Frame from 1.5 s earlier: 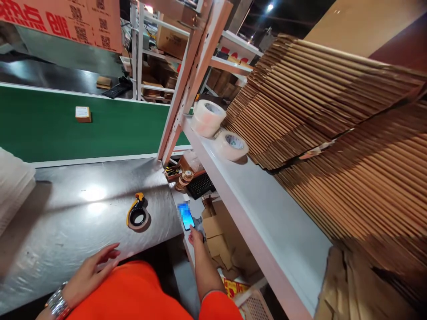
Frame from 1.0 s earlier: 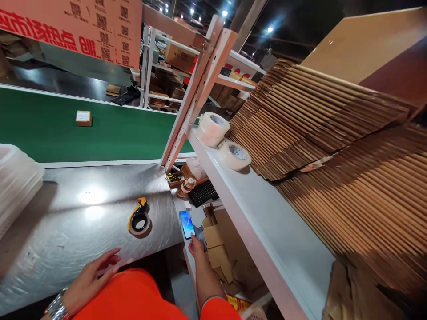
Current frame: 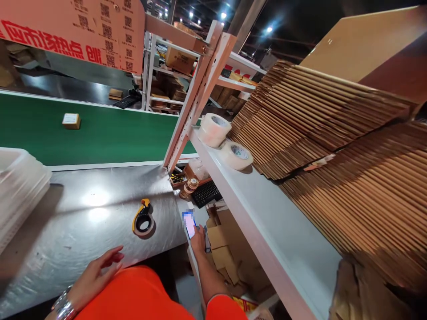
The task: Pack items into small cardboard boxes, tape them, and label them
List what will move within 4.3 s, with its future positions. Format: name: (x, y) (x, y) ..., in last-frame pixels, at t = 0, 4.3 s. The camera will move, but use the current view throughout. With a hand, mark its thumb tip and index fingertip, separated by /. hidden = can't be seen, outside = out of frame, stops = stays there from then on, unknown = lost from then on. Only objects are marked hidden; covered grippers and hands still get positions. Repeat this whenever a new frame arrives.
left hand: (121, 261)/(124, 249) (129, 266)/(131, 254)

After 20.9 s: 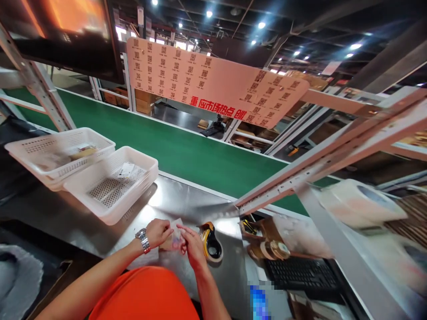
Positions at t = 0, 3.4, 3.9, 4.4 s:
small clear plastic bag with item: (177, 236) (164, 245) (166, 243) (163, 242)
left hand: (172, 229)/(168, 235) (159, 252)/(160, 233) (160, 252)/(163, 244) unknown
right hand: (180, 229)/(175, 226) (172, 244)/(169, 238) (170, 245)/(168, 240) (164, 250)/(164, 240)

